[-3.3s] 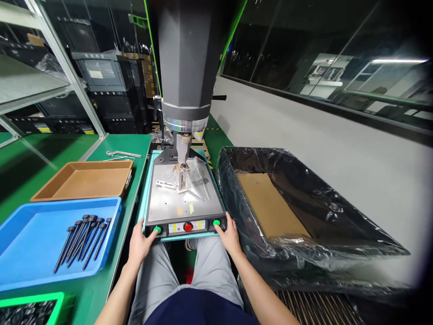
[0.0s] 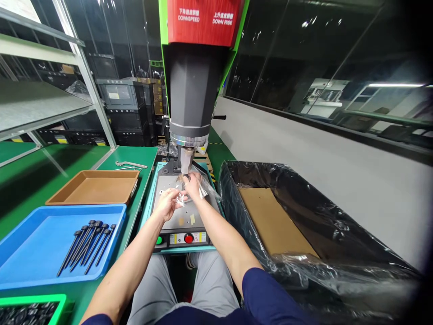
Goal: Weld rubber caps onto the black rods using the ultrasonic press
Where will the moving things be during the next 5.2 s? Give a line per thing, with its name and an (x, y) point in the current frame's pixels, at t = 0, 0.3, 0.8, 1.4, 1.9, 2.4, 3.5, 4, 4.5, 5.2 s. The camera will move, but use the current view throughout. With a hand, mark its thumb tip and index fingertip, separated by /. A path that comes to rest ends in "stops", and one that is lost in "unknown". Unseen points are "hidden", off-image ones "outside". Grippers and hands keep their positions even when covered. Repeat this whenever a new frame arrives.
black rod with cap: (186, 179) (191, 188) (186, 230) (182, 229) (174, 233) (77, 242) hidden hidden hidden hidden
black rod: hidden hidden hidden hidden hidden hidden hidden hidden (268, 210) (177, 241)
black rubber cap: hidden hidden hidden hidden hidden hidden hidden hidden (121, 241) (170, 235)
left hand: (180, 190)/(177, 192) (179, 191)/(176, 193) (169, 217)/(163, 210) (184, 240)/(184, 238) (173, 244)/(174, 243) (80, 243)/(79, 244) outside (32, 313)/(32, 310) (127, 244)/(120, 239) (168, 235)/(167, 231)
right hand: (185, 177)/(186, 175) (189, 189)/(189, 187) (182, 236)/(184, 224) (181, 234)/(178, 233) (167, 239)/(170, 234) (171, 243)/(172, 239) unknown

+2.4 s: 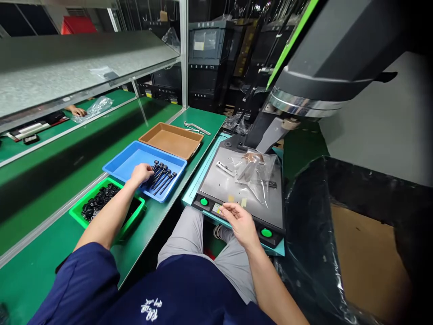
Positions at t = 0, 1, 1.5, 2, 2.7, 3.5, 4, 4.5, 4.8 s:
black rod: hidden hidden hidden (415, 254) (229, 210) (234, 215) (235, 214) (247, 233) (251, 238)
black rubber cap: hidden hidden hidden (183, 185) (227, 202) (235, 208) (236, 207) (245, 213) (249, 216)
left hand: (154, 173)/(153, 173) (119, 208)/(118, 205) (131, 199)/(131, 197) (188, 190)/(182, 183) (221, 201)/(219, 197) (227, 210)/(227, 204) (227, 210)/(227, 205) (231, 200)/(230, 194) (238, 170)/(233, 164)

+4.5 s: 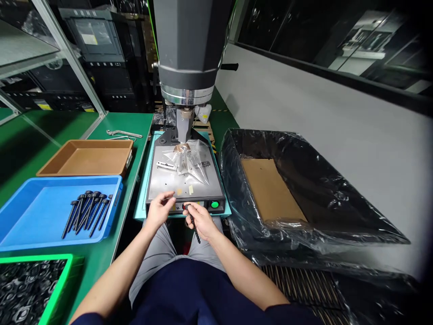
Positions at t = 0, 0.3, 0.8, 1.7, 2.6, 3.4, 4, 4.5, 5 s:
black rod: (193, 224) (197, 226) (192, 227) (183, 161) (181, 153) stops
black rubber cap: (185, 207) (189, 207) (183, 211) (182, 155) (182, 146) stops
left hand: (175, 198)/(174, 193) (173, 167)/(168, 163) (173, 165)/(169, 164) (182, 166)/(179, 168) (182, 163)/(179, 166) (179, 165)/(176, 168) (170, 155)/(173, 159) (173, 158)/(166, 151) (173, 160)/(160, 150)
right hand: (188, 205)/(184, 205) (192, 207)/(188, 207) (184, 208)/(181, 210) (184, 158)/(185, 151) (183, 146)/(182, 145) (188, 158)/(192, 149) (218, 164)/(213, 167) (210, 172)/(213, 172) (215, 170)/(219, 167)

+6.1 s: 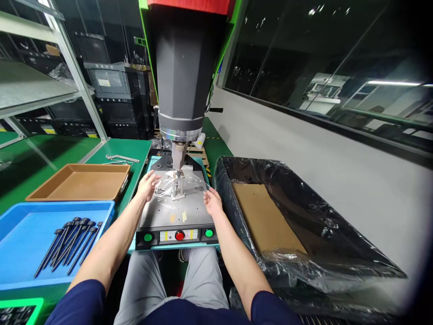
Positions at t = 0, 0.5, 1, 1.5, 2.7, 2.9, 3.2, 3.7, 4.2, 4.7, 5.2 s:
left hand: (157, 173)/(154, 170) (160, 175)/(152, 163) (160, 178)/(153, 166) (157, 182)/(152, 174) (148, 234)/(140, 223) (148, 234)/(139, 222) (148, 237)/(139, 223) (154, 218)/(151, 210) (180, 203)/(178, 203) (185, 200)/(183, 201) (178, 189)/(171, 177)
right hand: (206, 188)/(210, 187) (212, 187)/(215, 186) (213, 190)/(215, 190) (212, 195)/(213, 196) (209, 234)/(219, 222) (210, 234)/(220, 222) (209, 235)/(220, 222) (210, 234)/(218, 223) (190, 235)/(188, 232) (177, 187)/(178, 182) (178, 173)/(179, 171)

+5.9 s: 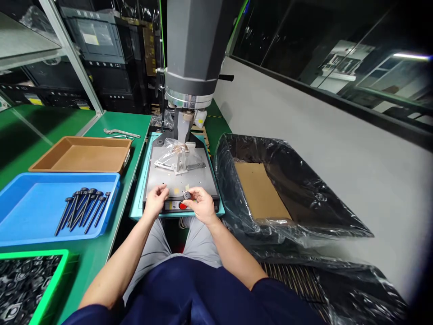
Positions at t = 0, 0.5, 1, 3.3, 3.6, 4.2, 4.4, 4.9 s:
black rod: (187, 197) (185, 193) (177, 196) hidden hidden hidden hidden hidden
black rubber cap: (187, 194) (186, 188) (176, 191) hidden hidden hidden hidden hidden
black rod: hidden hidden hidden (247, 184) (278, 165) (166, 212) (160, 215) (166, 215)
black rubber cap: hidden hidden hidden (96, 217) (131, 204) (152, 207) (158, 214) (164, 214)
left hand: (171, 187)/(168, 186) (188, 208)/(187, 207) (176, 211)/(176, 212) (108, 220)/(99, 213) (134, 208)/(131, 200) (151, 214)/(152, 202) (156, 219)/(158, 209) (164, 219)/(164, 210)
right hand: (182, 201)/(187, 193) (184, 197)/(180, 196) (167, 203)/(171, 201) (249, 179)/(249, 179) (286, 164)/(299, 158) (165, 218)/(166, 209) (161, 221)/(156, 214) (165, 220)/(166, 213)

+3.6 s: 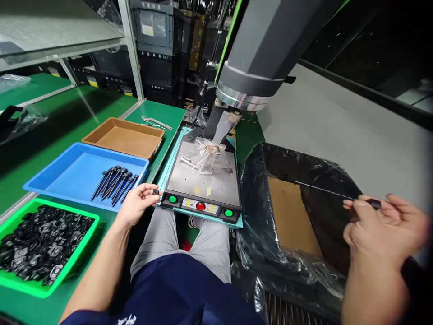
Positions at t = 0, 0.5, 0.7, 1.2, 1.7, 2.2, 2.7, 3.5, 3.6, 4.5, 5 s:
clear plastic film: (208, 157) (208, 157) (208, 157) (208, 157) (208, 157) (208, 157) (210, 156) (214, 160) (221, 160) (211, 156) (210, 160)
black rod: (338, 194) (189, 210) (182, 211) (188, 212) (203, 203) (218, 205) (201, 215) (216, 160) (218, 155) (212, 152) (214, 153)
black rubber cap: (156, 191) (174, 200) (179, 208) (184, 210) (197, 200) (215, 190) (198, 198) (216, 156) (218, 151) (213, 147) (214, 148)
left hand: (160, 197)/(157, 188) (174, 207)/(176, 196) (179, 214)/(181, 203) (185, 216)/(186, 207) (197, 208)/(200, 198) (198, 185)/(194, 180) (201, 164)/(198, 161) (208, 162)/(204, 163) (210, 161)/(205, 162) (210, 161)/(205, 162) (212, 164)/(207, 166)
right hand: (350, 196)/(374, 194) (186, 215)/(187, 206) (181, 216)/(177, 208) (185, 216)/(187, 209) (199, 206)/(198, 199) (217, 192)/(214, 189) (197, 197)/(195, 195) (213, 159)/(213, 153) (215, 153)/(216, 149) (215, 149)/(216, 146) (225, 158)/(227, 152)

